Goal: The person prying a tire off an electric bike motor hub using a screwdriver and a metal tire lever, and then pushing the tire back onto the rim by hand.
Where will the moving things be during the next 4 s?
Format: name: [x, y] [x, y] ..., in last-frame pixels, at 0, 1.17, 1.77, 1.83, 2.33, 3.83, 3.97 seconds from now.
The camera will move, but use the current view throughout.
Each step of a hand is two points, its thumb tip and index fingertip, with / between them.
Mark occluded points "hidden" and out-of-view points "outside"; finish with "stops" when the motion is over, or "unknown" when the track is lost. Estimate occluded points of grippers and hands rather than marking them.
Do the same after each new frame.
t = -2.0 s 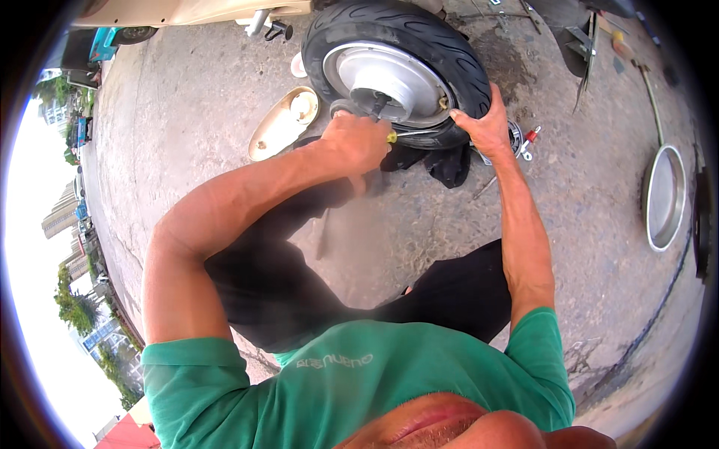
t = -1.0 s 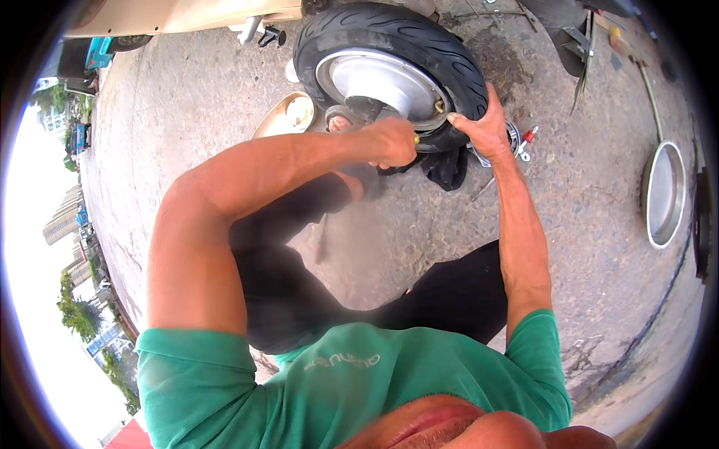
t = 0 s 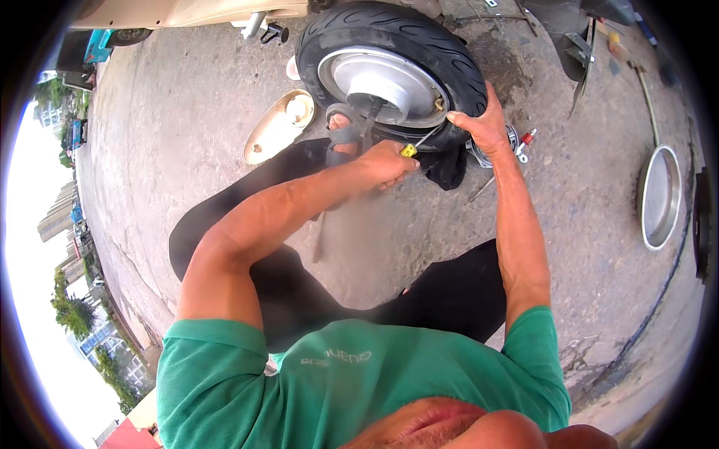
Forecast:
yellow and black screwdriver: [409, 150] [454, 175] [455, 175] [453, 174] [446, 174] [452, 176] [453, 176]
left hand: [419, 166]/[408, 171] [467, 172]/[465, 182] [468, 173]/[464, 179] [468, 175]/[464, 180] [415, 161]/[393, 148] [348, 49]/[322, 6] [318, 67]/[293, 41]
right hand: [451, 114]/[468, 82] [446, 107]/[462, 76] [440, 112]/[476, 86] [438, 117]/[477, 93] [432, 133]/[467, 109] [438, 135]/[466, 111] [440, 135]/[467, 111]

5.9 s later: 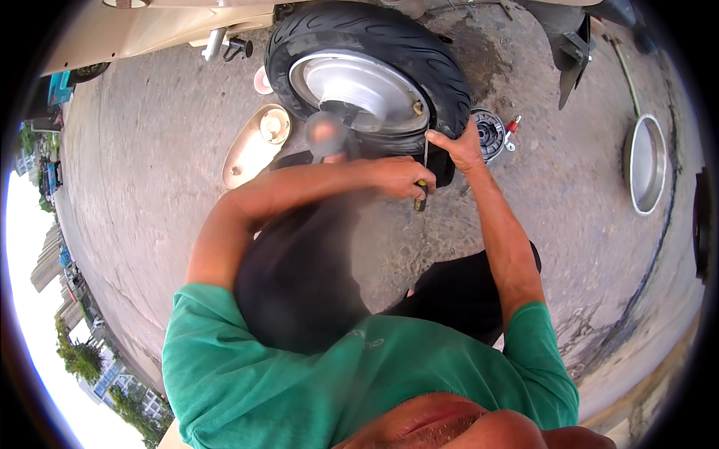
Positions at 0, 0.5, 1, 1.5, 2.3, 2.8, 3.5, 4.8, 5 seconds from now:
black tire on silver motor hub: [368, 81] [367, 82] [366, 80] [366, 83] [369, 92] [376, 89] [389, 87] [375, 86] [371, 84]
yellow and black screwdriver: [422, 185] [422, 212] [254, 101] [247, 63] [296, 136] [267, 128] [393, 103] [441, 163] [432, 172]
left hand: [421, 198]/[430, 192] [418, 227]/[423, 226] [273, 127]/[285, 113] [291, 80]/[261, 54] [292, 104]/[297, 99] [274, 143]/[270, 109] [378, 111]/[374, 103] [450, 171]/[434, 174] [453, 179]/[439, 180]
right hand: [427, 134]/[442, 101] [432, 133]/[438, 103] [433, 135]/[439, 104] [434, 136]/[439, 103] [445, 113]/[443, 66] [453, 104]/[451, 58] [457, 104]/[453, 58] [447, 106]/[445, 54] [441, 103]/[439, 52]

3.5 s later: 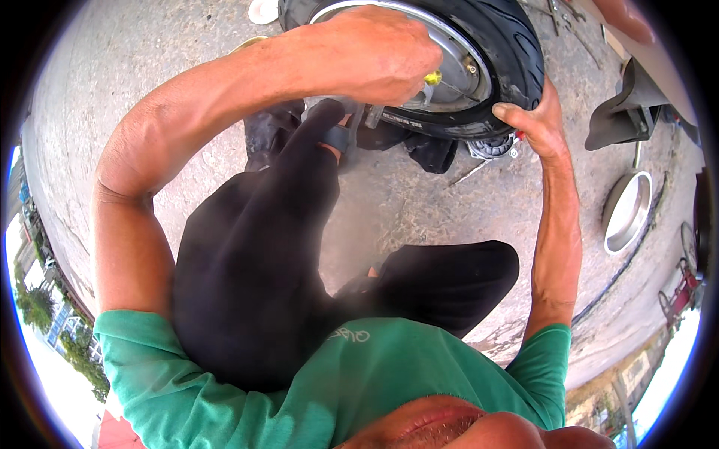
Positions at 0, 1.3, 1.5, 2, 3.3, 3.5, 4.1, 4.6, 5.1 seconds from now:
black tire on silver motor hub: [425, 56] [414, 50] [410, 46] [417, 49] [412, 46] [419, 48] [408, 44] stops
yellow and black screwdriver: [433, 77] [455, 158] [438, 161] [433, 84] [470, 165] [478, 161] [467, 155] [405, 165] [434, 77]
left hand: [412, 81]/[409, 70] [467, 172]/[446, 168] [463, 178]/[445, 172] [405, 101]/[403, 82] [481, 167]/[474, 169] [501, 166]/[495, 170] [489, 164]/[487, 168] [420, 181]/[406, 171] [419, 82]/[412, 66]
right hand: [500, 106]/[507, 55] [489, 103]/[501, 46] [482, 97]/[494, 41] [487, 99]/[496, 42] [483, 95]/[492, 42] [488, 96]/[495, 45] [471, 98]/[497, 66] stops

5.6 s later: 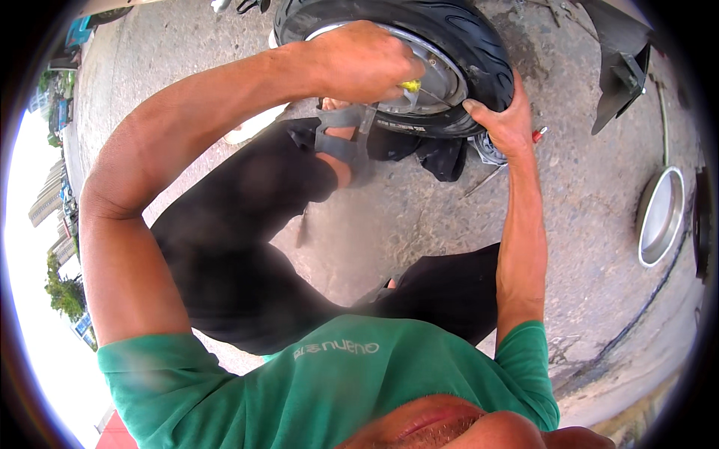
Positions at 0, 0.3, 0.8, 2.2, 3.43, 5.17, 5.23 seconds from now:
yellow and black screwdriver: [411, 85] [427, 92] [427, 134] [480, 163] [471, 200] stops
left hand: [392, 87]/[394, 76] [406, 95]/[412, 80] [443, 152]/[427, 155] [499, 160]/[493, 169] [368, 23]/outside [330, 41]/outside [340, 36]/outside

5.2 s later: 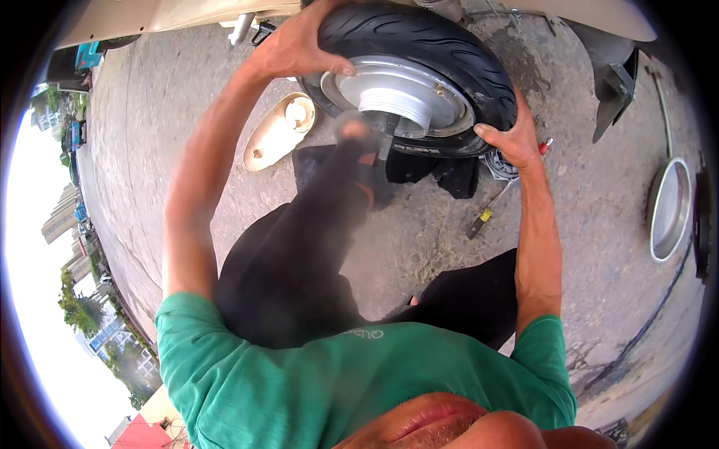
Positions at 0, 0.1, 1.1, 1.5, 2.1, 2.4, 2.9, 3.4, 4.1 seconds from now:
black tire on silver motor hub: [409, 81] [407, 79] [402, 86] [414, 80] [410, 108] [413, 126] [406, 130] [405, 111] [403, 92]
thin red-handled tool: hidden hidden hidden hidden hidden hidden [364, 239] [399, 243] [443, 250]
left hand: [341, 74]/[335, 7] [351, 70]/outside [320, 94]/[299, 51] [314, 240]/[304, 235] [291, 267]/[291, 260] [301, 262]/[301, 256] [317, 264]/[317, 259] [392, 309]/[387, 303] [281, 232]/[282, 237]
right hand: [474, 128]/[494, 82] [474, 127]/[494, 82] [478, 122]/[489, 82] [495, 122]/[505, 88] [488, 123]/[496, 91] [481, 125]/[499, 82] [478, 123]/[494, 78] stops

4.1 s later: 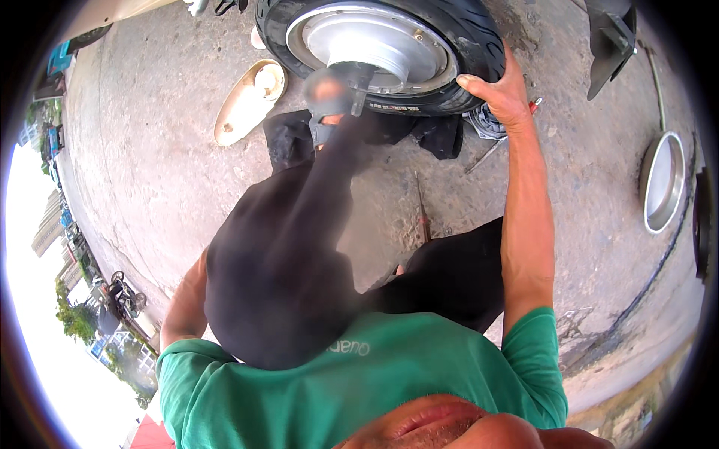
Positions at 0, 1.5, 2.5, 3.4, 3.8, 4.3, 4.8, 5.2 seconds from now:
yellow and black screwdriver: hidden [416, 78] [429, 118] [432, 190] [497, 216] stops
metal tire lever: [485, 156] [485, 156] [485, 156] [485, 156] [488, 155] [482, 159] [433, 157] [427, 151]
left hand: [256, 204]/[259, 209] [404, 68]/[393, 57] [429, 128]/[420, 134] [426, 187]/[418, 184] [478, 173]/[470, 160] [464, 163]/[457, 152] [439, 152]/[443, 145] [376, 157]/[370, 147]
right hand: [458, 81]/[477, 37] [465, 84]/[475, 39] [456, 74]/[471, 33] [443, 73]/[464, 22] [448, 70]/[475, 23] [449, 73]/[471, 26] [452, 73]/[463, 30] [456, 75]/[473, 30]

